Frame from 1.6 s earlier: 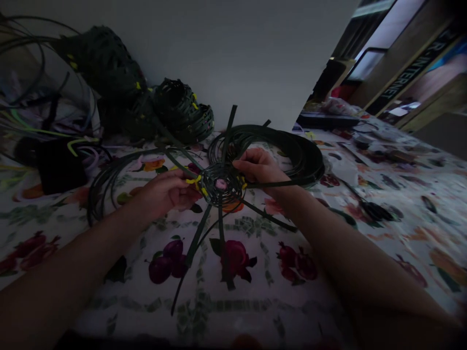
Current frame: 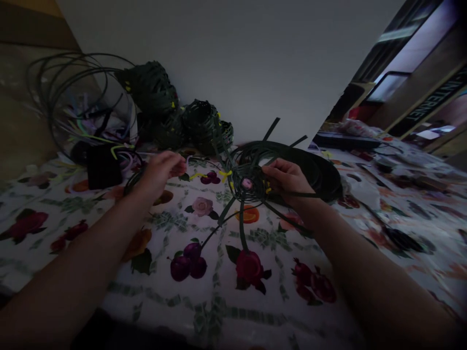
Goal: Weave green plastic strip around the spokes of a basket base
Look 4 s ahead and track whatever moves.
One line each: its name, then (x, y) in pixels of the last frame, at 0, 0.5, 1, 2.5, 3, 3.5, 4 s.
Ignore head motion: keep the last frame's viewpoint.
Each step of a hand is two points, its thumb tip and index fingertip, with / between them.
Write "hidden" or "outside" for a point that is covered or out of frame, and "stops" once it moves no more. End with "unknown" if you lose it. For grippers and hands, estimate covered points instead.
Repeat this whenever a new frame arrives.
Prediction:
green woven basket base with spokes: (247, 183) (236, 197) (237, 210) (232, 209) (232, 215) (227, 217) (227, 218)
small yellow twist tie: (197, 176) hidden hidden (246, 193) hidden hidden hidden
left hand: (181, 157)/(183, 162) (198, 179)/(196, 180) unknown
right hand: (261, 169)/(272, 174) (252, 176)/(259, 182) (247, 187)/(255, 191) (239, 190)/(242, 193) (237, 191)/(242, 195) (239, 195)/(241, 198) (238, 198)/(240, 199)

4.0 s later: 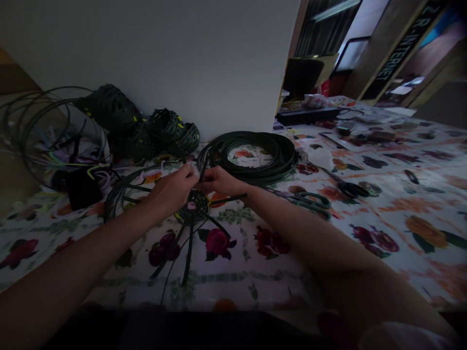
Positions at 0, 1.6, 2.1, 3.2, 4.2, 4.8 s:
green woven basket base with spokes: (192, 206) (194, 211) (192, 214) (188, 213) (190, 228) (186, 212)
small yellow twist tie: hidden (193, 185) (191, 188) (189, 190) (192, 202) (189, 186)
left hand: (189, 184)/(192, 186) (196, 182)/(197, 183) (191, 191)/(193, 186) (193, 194)/(187, 191) (194, 196)/(191, 198) (189, 194)/(189, 187)
right hand: (198, 187)/(202, 188) (196, 187)/(200, 188) (196, 189)/(199, 191) (194, 189)/(198, 192) (194, 202)/(196, 203) (195, 188)/(199, 194)

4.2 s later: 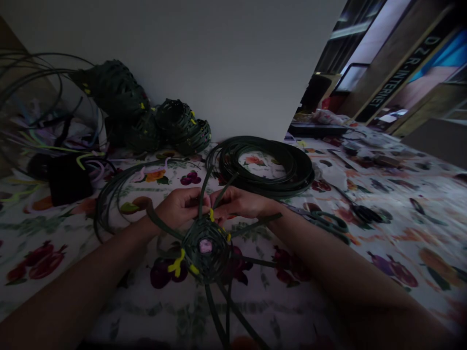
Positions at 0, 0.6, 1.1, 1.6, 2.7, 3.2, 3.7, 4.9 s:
green woven basket base with spokes: (206, 246) (203, 226) (208, 220) (206, 230) (204, 215) (226, 211) (238, 209) (209, 248)
small yellow twist tie: (212, 215) (210, 196) (215, 195) (210, 198) hidden hidden hidden (217, 220)
left hand: (212, 208)/(208, 208) (207, 204)/(206, 196) (202, 201)/(207, 195) (210, 204)/(209, 200) unknown
right hand: (213, 215)/(212, 215) (215, 199)/(219, 205) (219, 195)/(221, 196) (215, 201)/(220, 203) (218, 191)/(219, 193) (221, 192)/(218, 192) (226, 199)/(217, 197) (221, 217)/(216, 216)

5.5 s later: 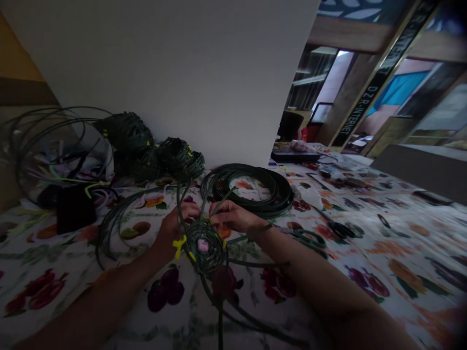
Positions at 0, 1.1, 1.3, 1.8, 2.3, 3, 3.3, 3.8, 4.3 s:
green woven basket base with spokes: (203, 245) (204, 261) (204, 266) (211, 264) (211, 256) (210, 248) (207, 245) (199, 244) (194, 233)
small yellow twist tie: (209, 221) (207, 234) (206, 237) (205, 238) (207, 232) (209, 227) (206, 223) (198, 221) (191, 212)
left hand: (200, 222)/(202, 219) (208, 229)/(205, 231) (209, 235)/(206, 235) (206, 227)/(206, 228) (200, 222)/(206, 230) (206, 234)/(204, 236) (204, 230)/(203, 226) (204, 222)/(201, 225) (195, 210)/(193, 213)
right hand: (213, 220)/(215, 224) (210, 230)/(212, 233) (211, 235)/(209, 237) (212, 239)/(215, 242) (212, 235)/(219, 235) (218, 223)/(219, 223) (217, 216)/(219, 218) (215, 212)/(217, 213) (214, 203)/(211, 205)

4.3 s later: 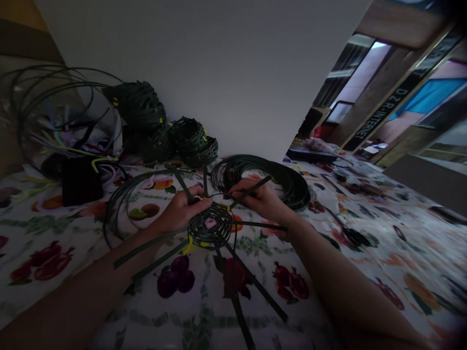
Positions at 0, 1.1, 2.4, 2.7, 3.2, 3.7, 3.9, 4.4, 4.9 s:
green woven basket base with spokes: (210, 224) (206, 214) (213, 229) (214, 229) (214, 234) (213, 237) (213, 237) (208, 224) (205, 213)
left hand: (212, 199)/(208, 202) (206, 191)/(203, 185) (211, 209)/(215, 209) (211, 208)/(216, 207) (212, 211)/(216, 210) (214, 218)/(219, 216) (215, 218)/(221, 218) (210, 200)/(209, 194) (209, 190)/(205, 185)
right hand: (234, 194)/(229, 195) (257, 178)/(259, 184) (235, 211)/(232, 211) (236, 209)/(232, 209) (235, 215)/(225, 211) (230, 222)/(228, 222) (229, 222)/(230, 223) (227, 200)/(221, 206) (226, 196)/(227, 204)

